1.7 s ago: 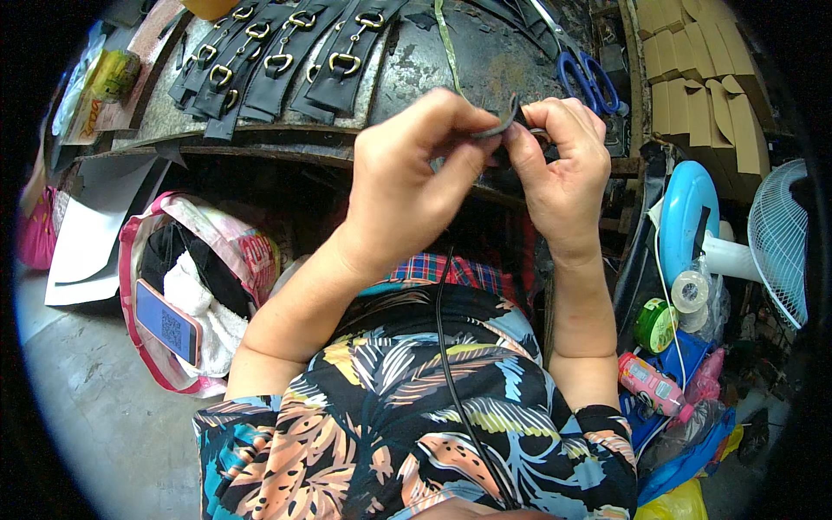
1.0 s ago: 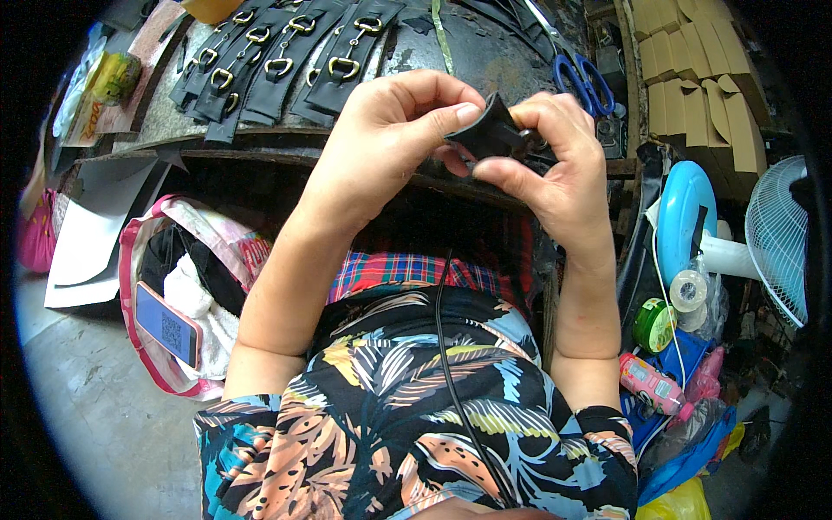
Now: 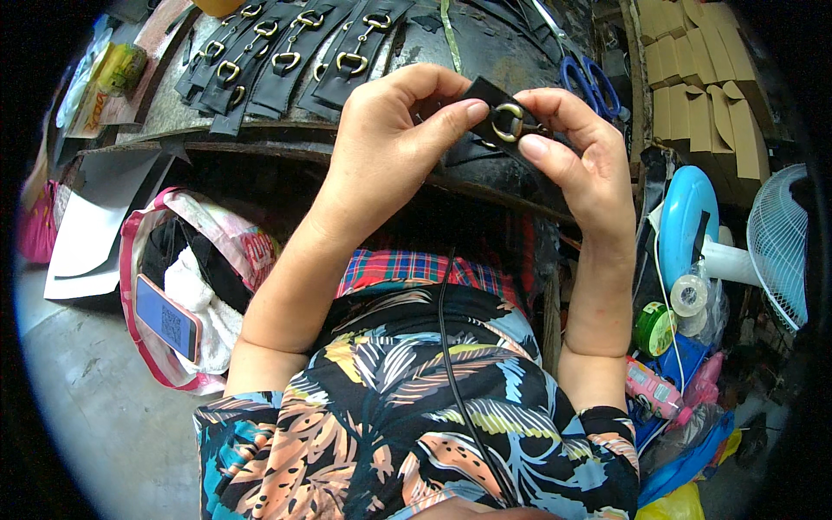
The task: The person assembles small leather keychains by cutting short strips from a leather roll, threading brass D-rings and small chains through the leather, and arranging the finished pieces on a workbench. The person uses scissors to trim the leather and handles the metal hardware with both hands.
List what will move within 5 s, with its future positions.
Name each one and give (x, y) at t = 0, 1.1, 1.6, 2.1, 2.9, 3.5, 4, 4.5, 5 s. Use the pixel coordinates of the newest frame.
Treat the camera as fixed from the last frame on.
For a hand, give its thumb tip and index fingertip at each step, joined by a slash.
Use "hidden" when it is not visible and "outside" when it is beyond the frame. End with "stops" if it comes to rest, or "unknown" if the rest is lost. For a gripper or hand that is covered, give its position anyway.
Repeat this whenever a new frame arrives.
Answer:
black leather strap with brass horsebit: (536, 130) (533, 127) (530, 126) (485, 134) (480, 169) stops
left hand: (483, 114)/(475, 104) (472, 100)/(485, 95) (475, 113)/(478, 98) (430, 122)/(435, 81) (418, 167)/(427, 144) (457, 176)/(462, 163) (459, 179)/(459, 163) (463, 171)/(460, 159) (461, 172)/(458, 159)
right hand: (513, 140)/(506, 111) (496, 126)/(510, 102) (503, 117)/(501, 104) (541, 152)/(553, 137) (539, 188)/(549, 184) (537, 184)/(538, 164) (540, 176)/(537, 162) (539, 180)/(537, 167) (543, 180)/(541, 162)

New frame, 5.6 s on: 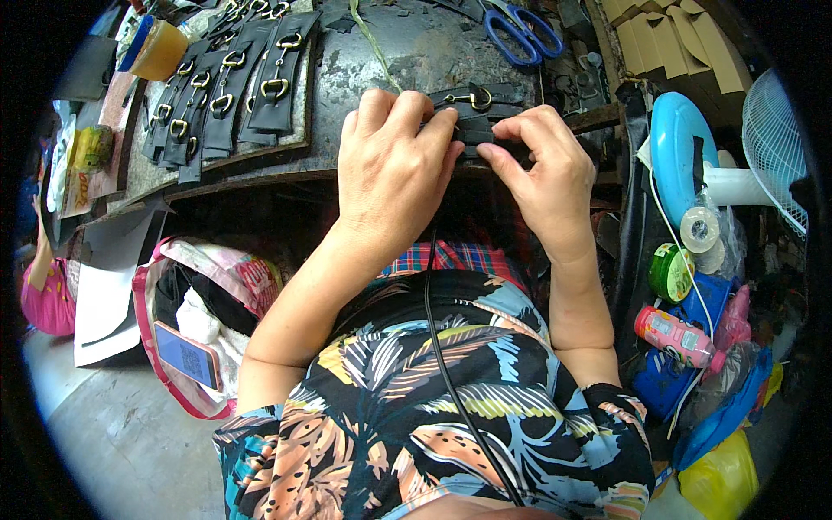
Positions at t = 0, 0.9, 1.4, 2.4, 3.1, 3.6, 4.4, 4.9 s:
black leather strap with brass horsebit: (471, 133) (457, 18) (426, 5) (429, 5) (442, 0) outside outside (449, 11)
left hand: (450, 149)/(453, 115) outside outside outside/(424, 2) outside/(436, 0) (437, 6)/(432, 4) outside outside/(431, 2)
right hand: (489, 149)/(502, 133) outside (423, 13)/outside (437, 11)/(446, 6) (434, 8)/(440, 3) (448, 3)/(458, 4) outside outside

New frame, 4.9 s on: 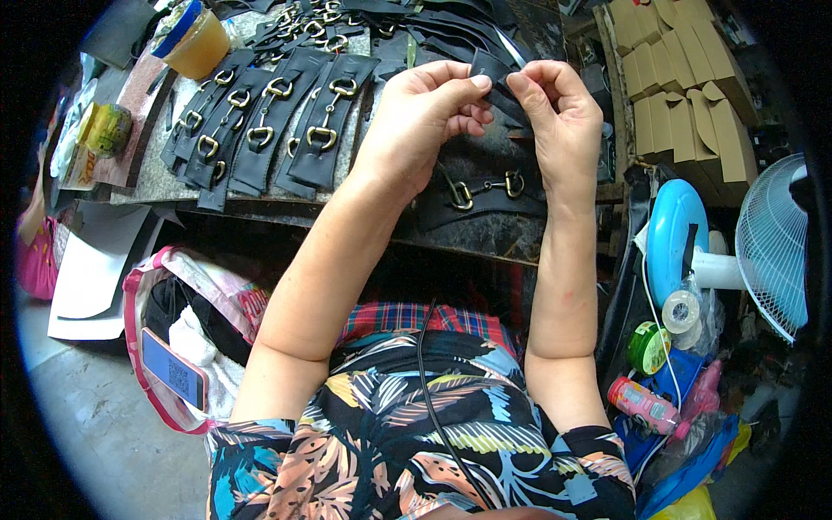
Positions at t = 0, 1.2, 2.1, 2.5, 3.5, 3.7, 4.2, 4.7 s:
black leather strap with brass horsebit: (504, 94) (499, 119) (500, 121) (509, 120) (517, 106) (508, 105) (494, 112) (483, 102)
blue-handled scissors: (512, 51) (540, 94) (550, 217) (551, 219) (509, 211) (513, 216) (546, 112) (520, 64)
left hand: (484, 77)/(489, 80) (473, 79)/(471, 80) (489, 89)/(484, 82) (493, 91)/(497, 94) (500, 83)/(500, 82) (485, 76)/(487, 75) (474, 67)/(469, 60) (459, 58)/(445, 42)
right hand: (504, 78)/(513, 70) (559, 142)/(571, 112) (590, 268)/(536, 271) (582, 267)/(530, 268) (534, 257)/(470, 265) (540, 258)/(496, 269) (554, 132)/(574, 123) (498, 117)/(498, 97)

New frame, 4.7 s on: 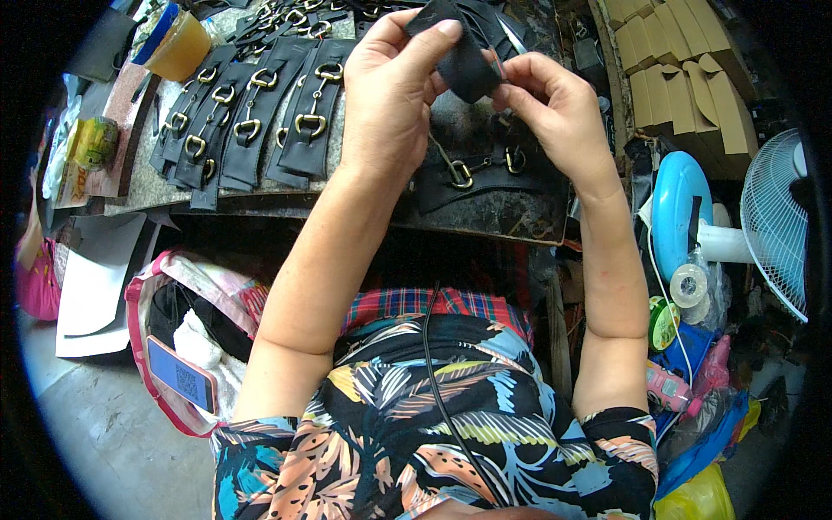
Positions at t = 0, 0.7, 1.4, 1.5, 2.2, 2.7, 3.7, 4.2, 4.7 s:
black leather strap with brass horsebit: (476, 78) (470, 84) (489, 71) (491, 69) (512, 92) (513, 94) (502, 123) (501, 67) (489, 85)
left hand: (448, 34)/(432, 19) (442, 36)/(431, 12) (467, 40)/(478, 40) (469, 44)/(480, 45) (498, 68)/(494, 54) (484, 48)/(501, 43) (481, 46)/(489, 49) (507, 76)/(497, 49) (488, 92)/(487, 63)
right hand: (493, 92)/(491, 72) (526, 124)/(503, 112) (486, 68)/(500, 61) (486, 68)/(501, 63) (497, 61)/(500, 63) (496, 63)/(490, 69) (511, 74)/(515, 58) (550, 58)/(547, 36) (552, 78)/(525, 49)

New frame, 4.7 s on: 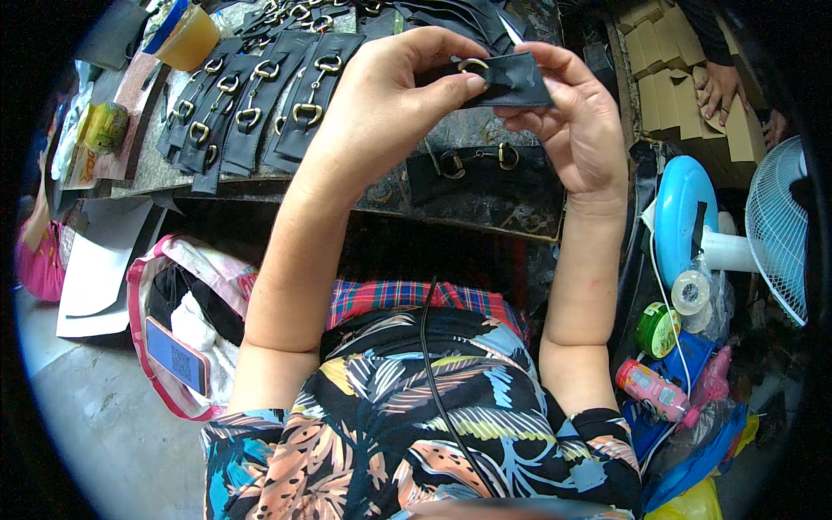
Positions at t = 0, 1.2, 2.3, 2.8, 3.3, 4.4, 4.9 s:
black leather strap with brass horsebit: (484, 78) (484, 103) (464, 106) (476, 108) (447, 114) (446, 114) (421, 125)
left hand: (482, 83)/(483, 56) (465, 112)/(468, 104) (458, 112)/(452, 96) (471, 116)/(463, 94) (409, 130)/(408, 112) (390, 130)/(388, 123) (394, 146)/(383, 139)
right hand: (547, 71)/(522, 43) (501, 96)/(491, 64) (501, 108)/(494, 86) (499, 106)/(493, 85) (489, 112)/(481, 90) (503, 117)/(498, 106) (422, 123)/(414, 103)

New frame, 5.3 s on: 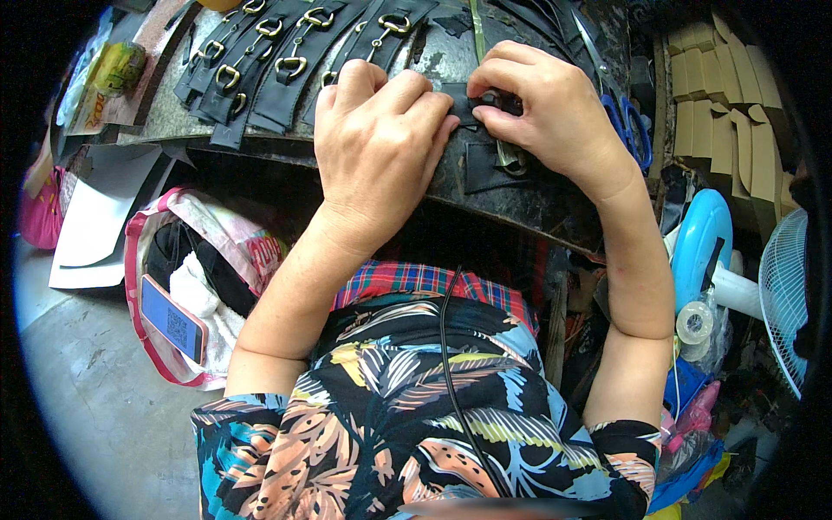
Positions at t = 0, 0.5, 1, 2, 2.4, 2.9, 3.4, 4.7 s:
black leather strap with brass horsebit: (484, 104) (488, 101) (517, 104) (525, 106) stops
black leather strap with brass horsebit: (515, 162) (515, 162) (515, 162) (515, 162) (532, 151) (565, 170) (572, 145) (567, 146)
left hand: (448, 122)/(439, 111) (448, 123)/(438, 113) (447, 121)/(459, 103) (462, 142)/(484, 116) (515, 162)/(539, 144) (565, 163)/(574, 151) (574, 156)/(575, 143) (580, 141)/(575, 139)
right hand: (483, 105)/(482, 84) (488, 98)/(484, 76) (594, 117)/(593, 107) (602, 151)/(599, 139) (606, 175)/(608, 163) (582, 182)/(600, 182) (602, 159)/(604, 154) (610, 149)/(601, 140)

